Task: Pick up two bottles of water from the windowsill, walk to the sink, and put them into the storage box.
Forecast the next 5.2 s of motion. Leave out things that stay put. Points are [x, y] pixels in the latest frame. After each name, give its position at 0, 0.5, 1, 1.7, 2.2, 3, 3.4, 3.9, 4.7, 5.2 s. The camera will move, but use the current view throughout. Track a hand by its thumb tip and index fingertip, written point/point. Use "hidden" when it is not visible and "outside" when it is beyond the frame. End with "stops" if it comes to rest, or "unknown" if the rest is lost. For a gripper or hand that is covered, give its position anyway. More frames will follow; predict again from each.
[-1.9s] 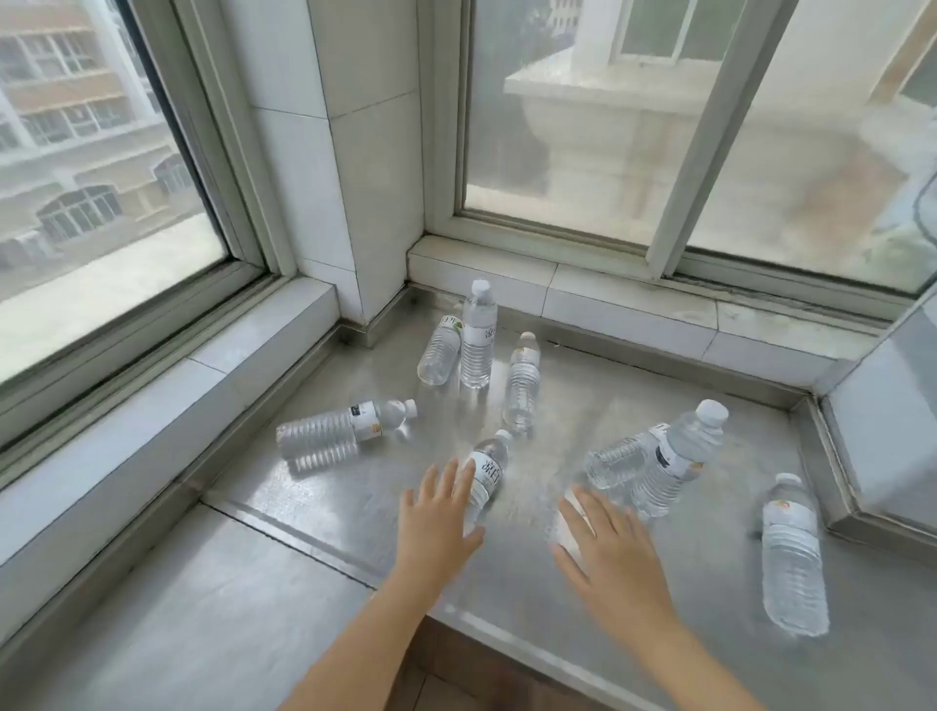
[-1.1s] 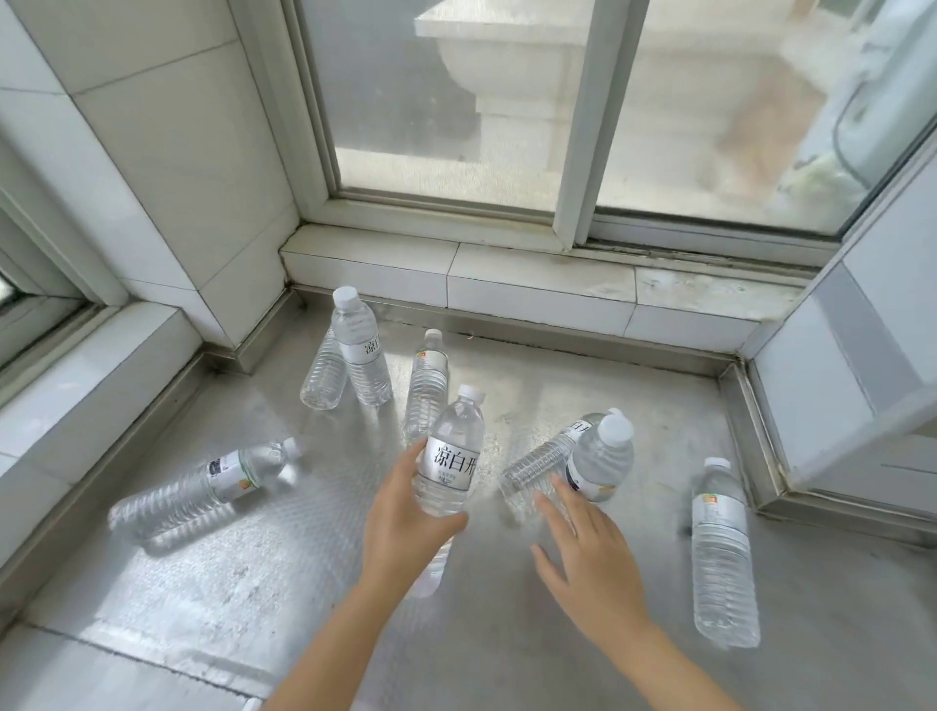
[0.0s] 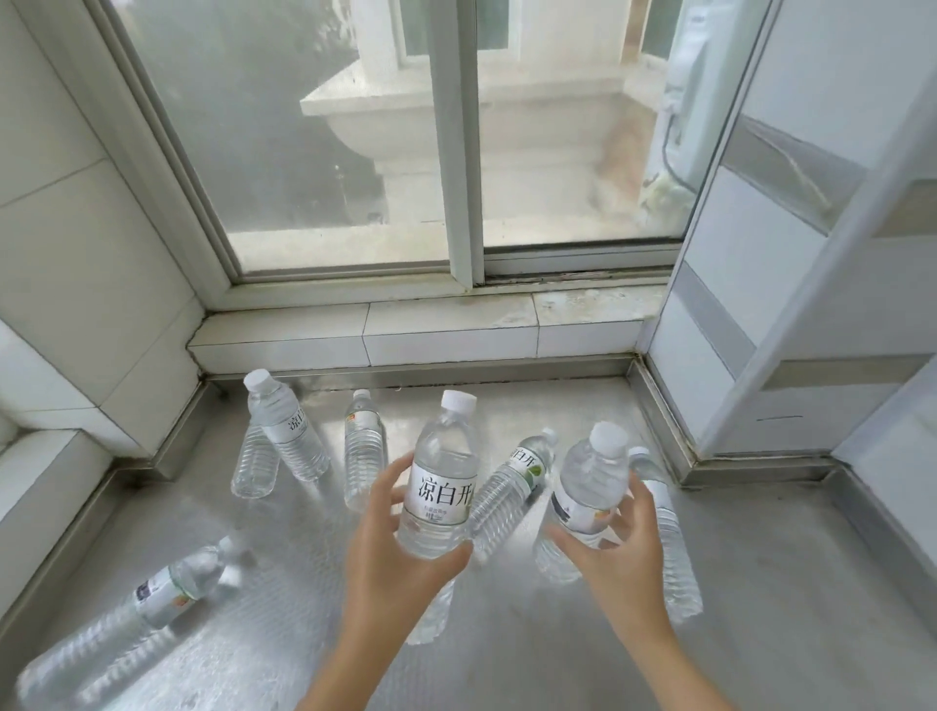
clear water bottle with white cap: [438, 513] [521, 624] outside hidden hidden hidden hidden hidden hidden hidden
clear water bottle with white cap: [583, 503] outside hidden hidden hidden hidden hidden hidden hidden hidden
left hand: [477, 553]/[423, 464] [574, 708]/[519, 530] unknown
right hand: [546, 534]/[608, 467] outside unknown

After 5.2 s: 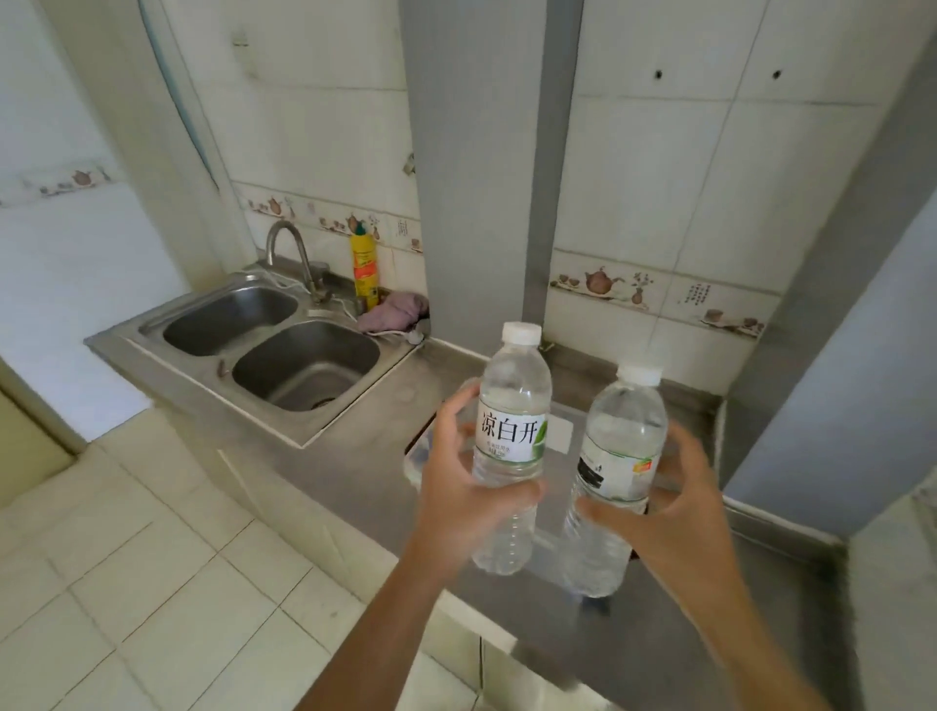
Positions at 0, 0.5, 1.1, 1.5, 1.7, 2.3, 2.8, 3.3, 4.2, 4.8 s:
clear water bottle with white cap: [509, 449] [556, 417] [567, 433] [569, 422] [569, 422] [569, 422] hidden hidden hidden hidden
clear water bottle with white cap: [613, 479] [604, 417] [612, 444] [610, 439] [610, 439] [610, 439] hidden hidden hidden hidden
left hand: [544, 492]/[489, 394] [576, 434]/[555, 393] [581, 448]/[570, 403] [585, 412]/[577, 370] [603, 427]/[613, 395] outside unknown
right hand: [579, 512]/[638, 424] [574, 430]/[618, 396] [583, 455]/[631, 426] [610, 442]/[643, 425] [654, 478]/[687, 460] outside unknown

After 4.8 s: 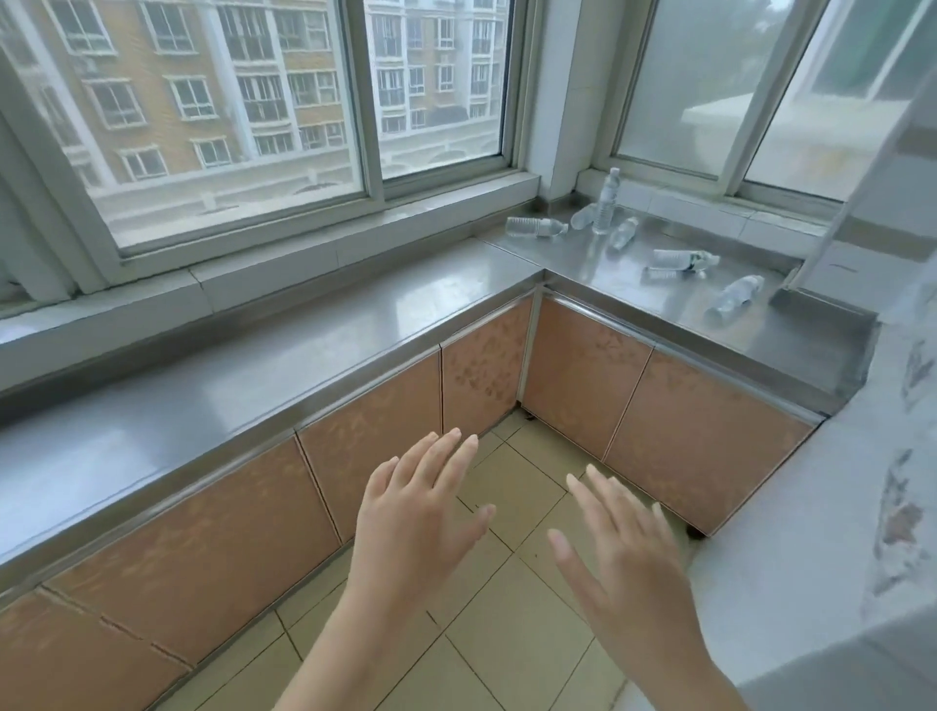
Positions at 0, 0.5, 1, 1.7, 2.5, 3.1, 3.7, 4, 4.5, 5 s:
clear water bottle with white cap: [682, 259] [682, 259] [682, 259] [682, 259] [679, 257] [677, 248] [689, 223] [705, 224] [727, 262] [700, 337]
clear water bottle with white cap: [624, 233] [624, 233] [624, 233] [624, 233] [624, 233] [627, 231] [656, 206] [685, 203] [715, 235] [714, 312]
left hand: [488, 508]/[470, 448] [540, 327]/[525, 298] [566, 253]/[553, 240] [619, 217]/[613, 215] [637, 241]/[636, 232] [638, 231]/[624, 221] [659, 204]/[658, 195] [679, 202]/[691, 191] [696, 233]/[732, 221] [677, 302]/[752, 296]
right hand: [558, 525]/[565, 484] [569, 320]/[574, 304] [597, 246]/[598, 240] [644, 211]/[653, 215] [675, 248]/[687, 261] [668, 245]/[692, 247] [674, 221]/[711, 219] [689, 224]/[731, 221] [707, 264]/[766, 256] [679, 324]/[750, 349]

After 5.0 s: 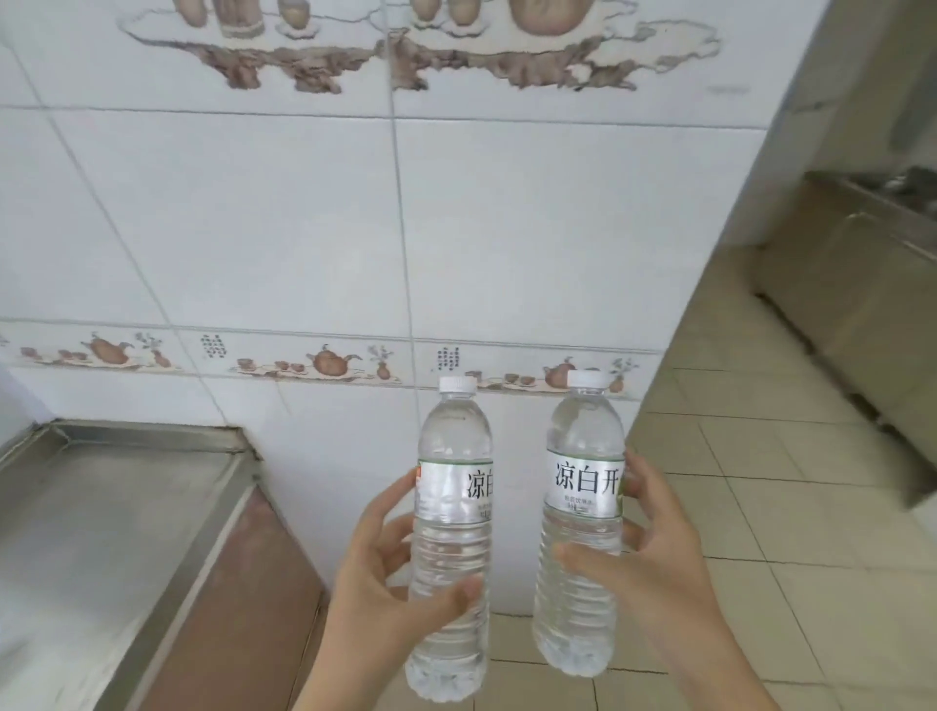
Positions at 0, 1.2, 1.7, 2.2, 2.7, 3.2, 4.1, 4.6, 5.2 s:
clear water bottle with white cap: [581, 522] outside outside outside outside outside outside outside outside
clear water bottle with white cap: [452, 535] outside outside outside outside outside outside outside outside
left hand: [482, 605]/[427, 476] outside outside outside outside outside outside outside outside
right hand: [562, 569]/[605, 446] outside outside outside outside outside outside outside outside

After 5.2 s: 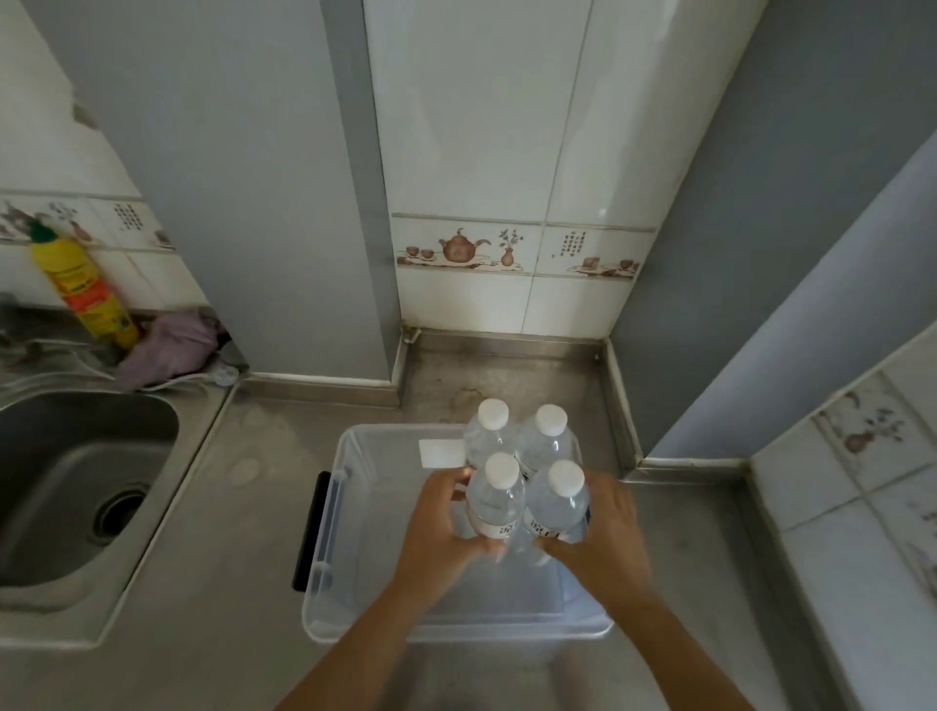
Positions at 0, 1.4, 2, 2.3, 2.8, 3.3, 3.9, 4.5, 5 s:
clear water bottle with white cap: [555, 510] outside hidden hidden hidden hidden hidden hidden hidden
clear water bottle with white cap: [495, 504] outside hidden hidden hidden hidden hidden hidden hidden
left hand: [511, 548]/[481, 480] outside unknown

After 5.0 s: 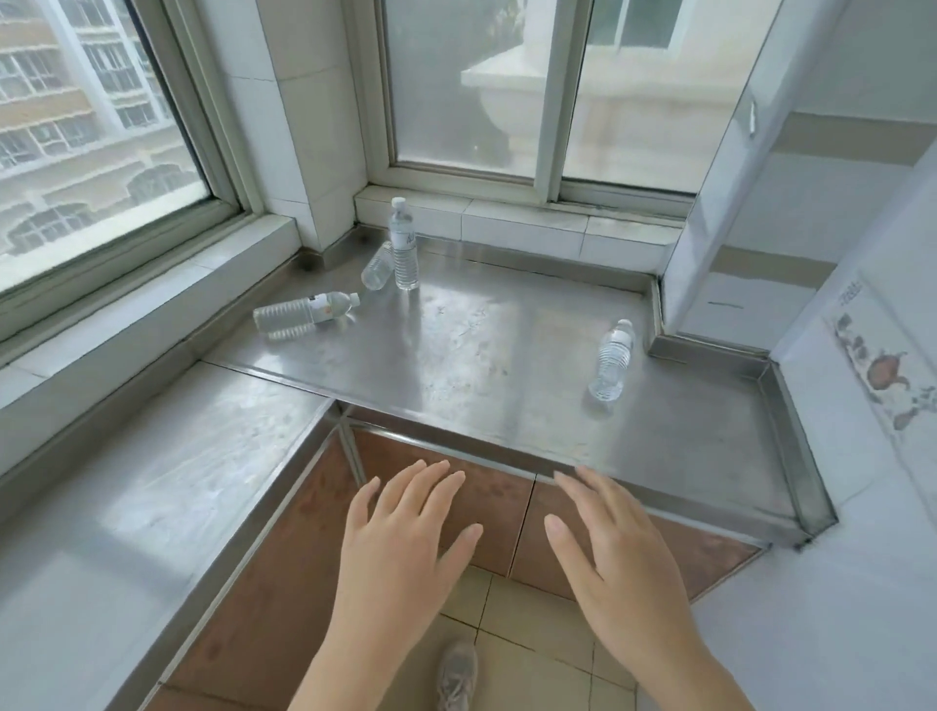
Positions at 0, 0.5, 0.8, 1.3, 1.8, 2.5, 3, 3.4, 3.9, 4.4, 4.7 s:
clear water bottle with white cap: [612, 361] [612, 361] [612, 361] [611, 361] [558, 317] [410, 265] [415, 272] [468, 284] [597, 386] [787, 539] [801, 702]
clear water bottle with white cap: [305, 311] [305, 311] [305, 311] [305, 311] [305, 311] [306, 309] [341, 283] [391, 251] [521, 299] [692, 347] [767, 433]
left hand: [474, 530]/[459, 489] [527, 362]/[520, 348] [537, 333]/[526, 325] [530, 326]/[519, 325] [480, 302]/[469, 305] [319, 322]/[327, 296] [347, 300]/[342, 270] [409, 276]/[406, 227] [541, 337]/[561, 270] [697, 410]/[790, 327] [762, 514]/[929, 421]
right hand: [558, 522]/[553, 468] [591, 371]/[600, 348] [602, 345]/[622, 333] [594, 352]/[623, 334] [545, 317]/[567, 286] [394, 266]/[417, 235] [394, 273]/[424, 240] [442, 287]/[481, 244] [551, 383]/[632, 337] [694, 484]/[902, 487] [690, 575]/outside

